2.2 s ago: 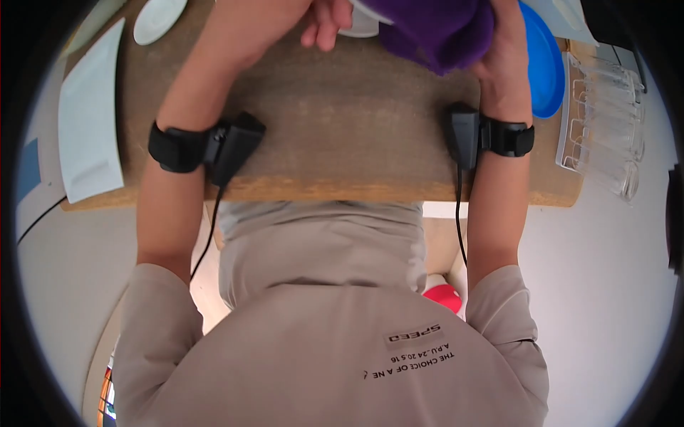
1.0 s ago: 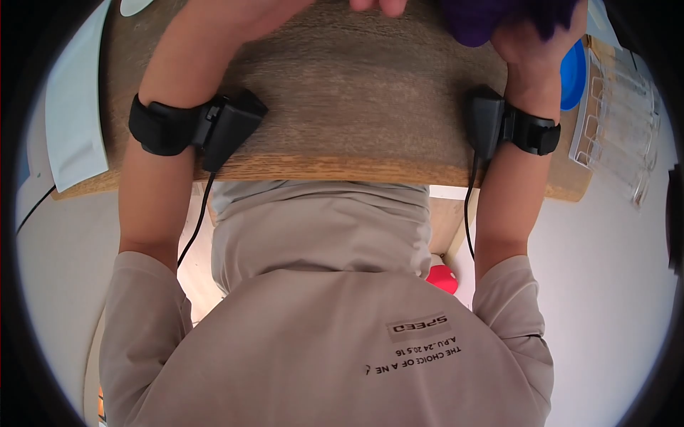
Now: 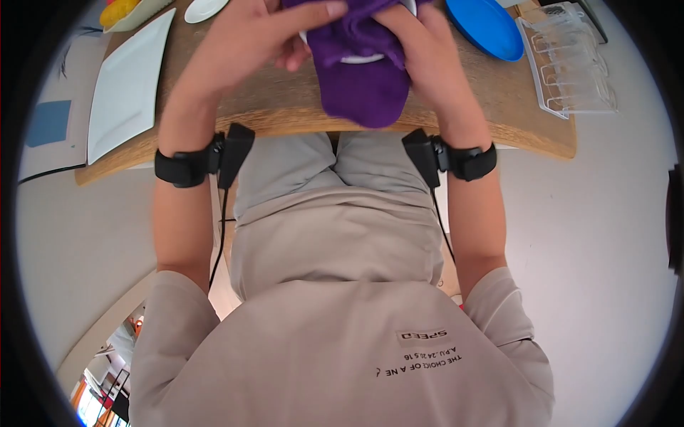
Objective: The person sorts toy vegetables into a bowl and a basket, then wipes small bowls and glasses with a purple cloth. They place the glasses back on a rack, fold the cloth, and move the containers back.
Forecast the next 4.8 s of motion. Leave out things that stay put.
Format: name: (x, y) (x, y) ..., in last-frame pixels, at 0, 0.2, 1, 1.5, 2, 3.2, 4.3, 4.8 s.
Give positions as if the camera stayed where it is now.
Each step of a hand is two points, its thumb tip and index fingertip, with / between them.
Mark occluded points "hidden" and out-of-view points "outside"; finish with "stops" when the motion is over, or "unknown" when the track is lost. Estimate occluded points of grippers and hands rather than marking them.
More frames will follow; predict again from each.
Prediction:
purple cloth: (358, 59) (343, 63) (334, 85) (357, 75) (358, 74) outside (408, 42) (388, 48)
small white bowl: (358, 51) (349, 83) (325, 104) outside outside outside outside hidden
left hand: (337, 13)/outside (329, 55)/(324, 31) (320, 78)/(299, 48) (235, 10)/outside outside (342, 27)/(345, 29) outside/(243, 4) outside
right hand: outside (339, 50)/(330, 40) (348, 66)/(348, 44) (390, 55)/(394, 41) (385, 56)/(391, 40) (368, 49)/outside (441, 40)/(438, 35) (418, 53)/(419, 43)

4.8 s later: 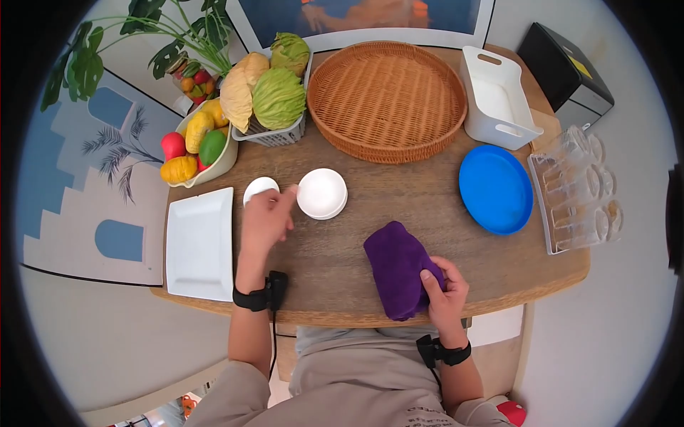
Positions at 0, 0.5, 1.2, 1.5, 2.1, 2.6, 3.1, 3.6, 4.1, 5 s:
purple cloth: (401, 269) (394, 269) (391, 271) (391, 271) (417, 263) (484, 178) (418, 254) (407, 246) (396, 245) (438, 309)
small white saucer: (261, 190) (262, 190) (262, 180) (285, 179) (327, 189) (321, 191) stops
blue plate: (496, 190) (496, 190) (496, 190) (496, 190) (496, 190) (493, 183) (415, 255) (417, 253) (416, 248) (401, 232)
left hand: (294, 191)/(286, 208) (281, 202)/(250, 176) (271, 182)/(261, 181) (299, 190)/(288, 177) (341, 211)/(317, 176) (336, 280)/(323, 244) (386, 303)/(370, 263) (383, 311)/(370, 272) (377, 304)/(370, 273) (367, 296)/(356, 281)
right hand: (423, 272)/(425, 258) (421, 272)/(423, 257) (419, 274)/(420, 259) (419, 274)/(420, 259) (445, 267)/(449, 250) (468, 210)/(480, 193) (418, 296)/(405, 264) (402, 285)/(379, 257) (402, 277)/(385, 259) (452, 311)/(449, 269)

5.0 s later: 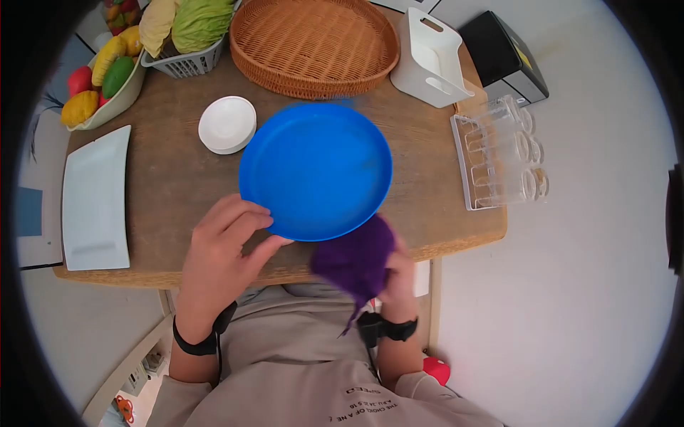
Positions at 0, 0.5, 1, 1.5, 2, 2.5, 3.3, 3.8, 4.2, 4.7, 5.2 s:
purple cloth: (353, 262) (430, 193) (432, 201) (432, 201) (432, 201) (432, 201) (432, 201) (432, 201) (432, 201) (432, 201) (430, 223)
small white saucer: (228, 123) (228, 123) (240, 123) (295, 185) (296, 197) (314, 188) (423, 131) (418, 127) stops
blue plate: (315, 171) (304, 182) (304, 184) (304, 184) (303, 182) (325, 175) (426, 126) stops
clear gold-rimmed glass: (506, 188) (506, 188) (506, 188) (506, 188) (506, 188) (506, 188) (506, 188) (503, 184) (572, 212) (255, 176) (253, 144)
left hand: (281, 242)/(267, 222) (266, 240)/(256, 214) (236, 158)/(247, 98) (282, 216)/(311, 152) (289, 237)/(313, 166) (304, 235)/(337, 150) (418, 165)/(434, 108) (318, 242)/(326, 215) (331, 290)/(353, 238) (277, 207)/(258, 151) (272, 178)/(251, 122)
right hand: (377, 259)/(370, 213) (400, 227)/(411, 201) (370, 228)/(373, 211) (371, 227)/(378, 207) (370, 229)/(375, 214) (404, 242)/(417, 218) (468, 262)/(496, 243) (516, 186)/(540, 173) (565, 215)/(608, 212) (369, 220)/(395, 193) (456, 239)/(456, 232)

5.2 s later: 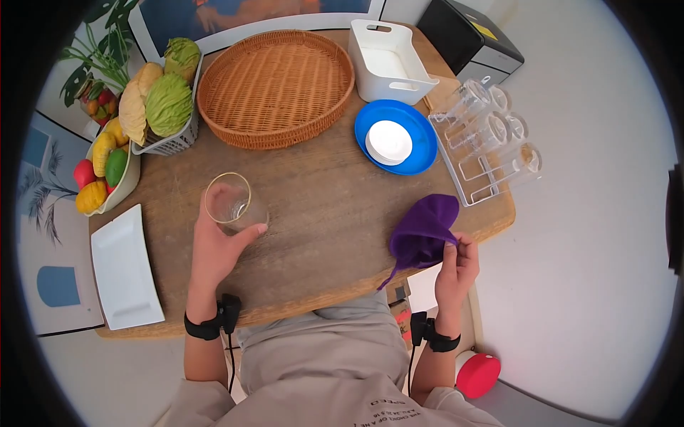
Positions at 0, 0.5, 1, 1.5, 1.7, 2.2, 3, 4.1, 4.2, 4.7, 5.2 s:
purple cloth: (423, 232) (357, 286) (322, 286) (317, 278) (312, 266) (294, 257) (315, 285) (369, 220) (361, 223) (337, 230) (358, 224)
clear gold-rimmed glass: (237, 205) (228, 205) (228, 205) (228, 205) (228, 205) (228, 205) (228, 205) (340, 228) (337, 230) (347, 231) (348, 231)
left hand: (259, 229)/(230, 187) (352, 311)/(349, 260) (245, 289)/(253, 267) (291, 279)/(293, 258) (315, 292)/(315, 269) (257, 290)/(256, 259) (303, 302)/(307, 262) (347, 259)/(347, 203) (348, 261)/(351, 207) (345, 259)/(348, 211) (344, 259)/(346, 211)
right hand: (448, 242)/(447, 235) (354, 290)/(346, 273) (396, 269)/(394, 248) (341, 272)/(361, 271) (316, 290)/(323, 285) (326, 305)/(333, 255) (309, 302)/(310, 276) (371, 261)/(364, 225) (365, 258)/(349, 229) (345, 251)/(334, 239) (369, 258)/(337, 224)

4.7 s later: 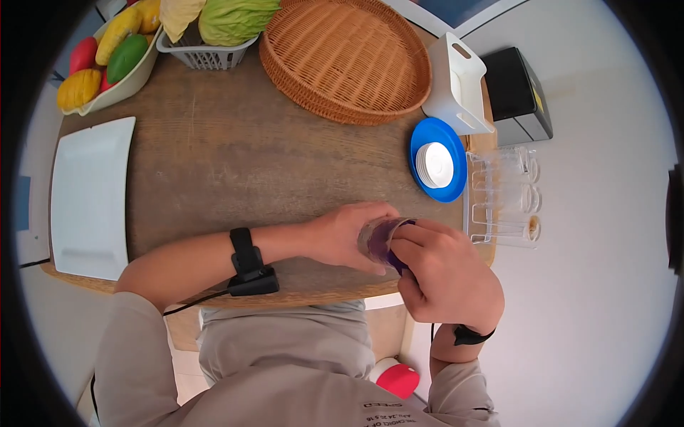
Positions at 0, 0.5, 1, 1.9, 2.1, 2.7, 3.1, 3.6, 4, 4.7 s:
purple cloth: (391, 243) (417, 249) (379, 240) (377, 240) (390, 243) (417, 250) (543, 265) (418, 414) (399, 377) (371, 229)
clear gold-rimmed glass: (384, 240) (386, 241) (387, 241) (385, 238) (392, 238) (384, 230) (347, 186) (396, 233) (396, 233) (374, 206)
left hand: (381, 270)/(399, 224) (382, 271)/(399, 225) (378, 270)/(397, 225) (378, 269)/(396, 224) (378, 271)/(398, 224) (384, 272)/(399, 210) (349, 238)/(354, 159) (366, 412)/(392, 391) (257, 367)/(271, 352) (341, 239)/(328, 188)
right hand: (411, 274)/(406, 260) (433, 288)/(433, 255) (403, 256)/(394, 235) (401, 246)/(402, 245) (429, 249)/(429, 248) (432, 260)/(446, 257) (578, 330)/(580, 315) outside/(396, 417) (438, 396)/(442, 372) (406, 239)/(441, 203)

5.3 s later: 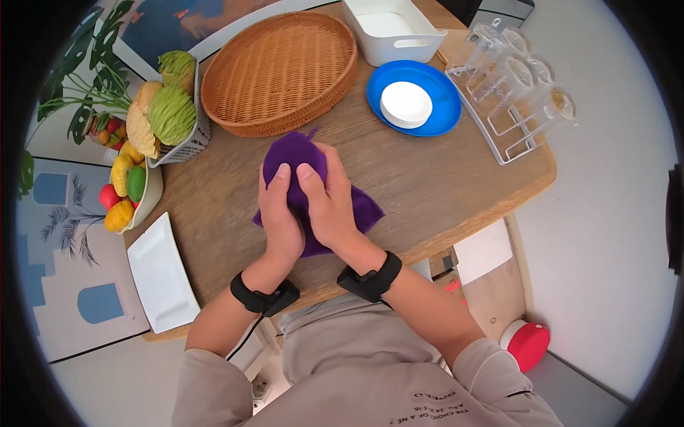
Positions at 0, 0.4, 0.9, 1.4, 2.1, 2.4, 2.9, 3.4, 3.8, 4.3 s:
purple cloth: (305, 187) (307, 184) (318, 148) (400, 215) (365, 175) (341, 167) stops
clear gold-rimmed glass: (296, 176) (295, 174) (300, 182) (305, 190) (235, 197) (355, 209) (605, 144) (527, 125) (512, 130) (512, 130)
clear gold-rimmed glass: (549, 113) (549, 113) (549, 113) (549, 113) (549, 113) (549, 113) (549, 113) (549, 113) (556, 103) (534, 66)
left hand: (272, 167)/(292, 154) (285, 170)/(286, 145) (237, 179)/(233, 137) (313, 198)/(285, 145) (190, 196)/(202, 170) (294, 190)/(324, 167) (304, 160)/(337, 176) (303, 166)/(330, 180) stops
right hand: (299, 167)/(305, 149) (301, 165)/(303, 147) (415, 100)/(367, 90) (422, 196)/(409, 188) (356, 232)/(352, 194) (375, 260)/(407, 178) (614, 144)/(642, 146) (532, 124)/(555, 102) (530, 89)/(552, 75) (547, 79)/(530, 23)

